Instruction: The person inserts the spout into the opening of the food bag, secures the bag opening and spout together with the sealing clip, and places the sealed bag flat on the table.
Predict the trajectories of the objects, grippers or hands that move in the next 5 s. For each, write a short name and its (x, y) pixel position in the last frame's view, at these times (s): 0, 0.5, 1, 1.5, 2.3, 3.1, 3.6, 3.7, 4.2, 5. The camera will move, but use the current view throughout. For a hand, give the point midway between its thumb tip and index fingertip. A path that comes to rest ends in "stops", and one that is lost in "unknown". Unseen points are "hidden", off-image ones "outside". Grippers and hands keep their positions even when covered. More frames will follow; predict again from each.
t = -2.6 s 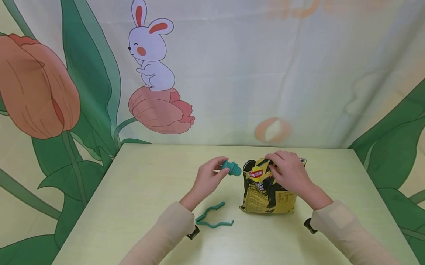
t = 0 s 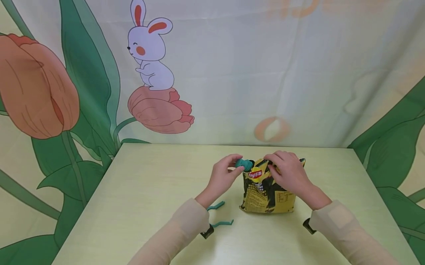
left hand: (235, 158) (238, 157) (239, 156) (240, 157) (239, 159) (239, 160) (239, 162) (238, 162) (236, 161) (229, 167)

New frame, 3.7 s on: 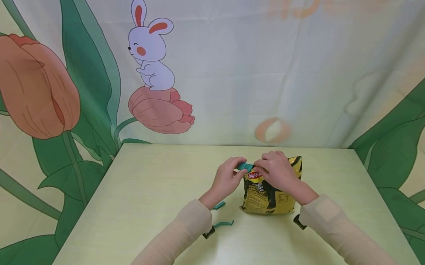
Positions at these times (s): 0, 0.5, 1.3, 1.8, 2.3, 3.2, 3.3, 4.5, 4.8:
left hand: (239, 162) (236, 161) (229, 167) (226, 173) (222, 179) (216, 192) (216, 193) (210, 205) (209, 207)

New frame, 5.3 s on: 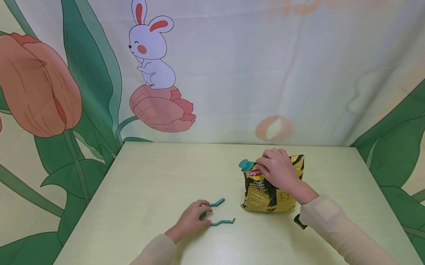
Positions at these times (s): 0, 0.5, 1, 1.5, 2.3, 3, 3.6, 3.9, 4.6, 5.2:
teal sealing clip: (214, 213) (214, 213) (215, 212) (215, 208) (218, 195) (221, 190) (225, 184) (228, 183) (233, 181) (237, 178)
left hand: (207, 207) (205, 210) (205, 209) (205, 205) (208, 195) (211, 190) (215, 185) (217, 184) (221, 181) (225, 178)

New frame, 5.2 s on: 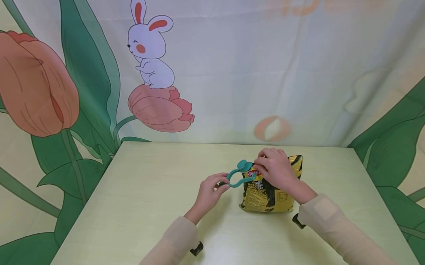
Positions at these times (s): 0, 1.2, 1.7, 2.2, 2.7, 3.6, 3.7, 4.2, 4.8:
teal sealing clip: (236, 178) (241, 174) (242, 175) (242, 176) (247, 175) (248, 175) stops
left hand: (223, 179) (226, 176) (227, 177) (228, 176) (231, 175) (232, 174) stops

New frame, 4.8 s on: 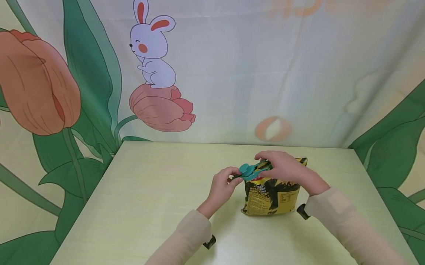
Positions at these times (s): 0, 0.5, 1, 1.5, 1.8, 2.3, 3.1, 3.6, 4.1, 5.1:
left hand: (234, 171) (235, 171) (235, 171) (235, 171) (235, 171) (235, 172) (239, 164) stops

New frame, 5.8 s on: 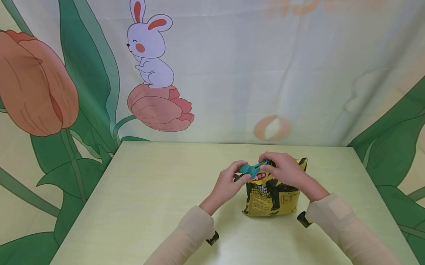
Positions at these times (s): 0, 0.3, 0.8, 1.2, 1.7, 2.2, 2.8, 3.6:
yellow and black Lay's chip bag: (273, 189) (273, 190) (272, 192) (272, 192) (272, 193) (272, 196) (272, 197) (270, 202)

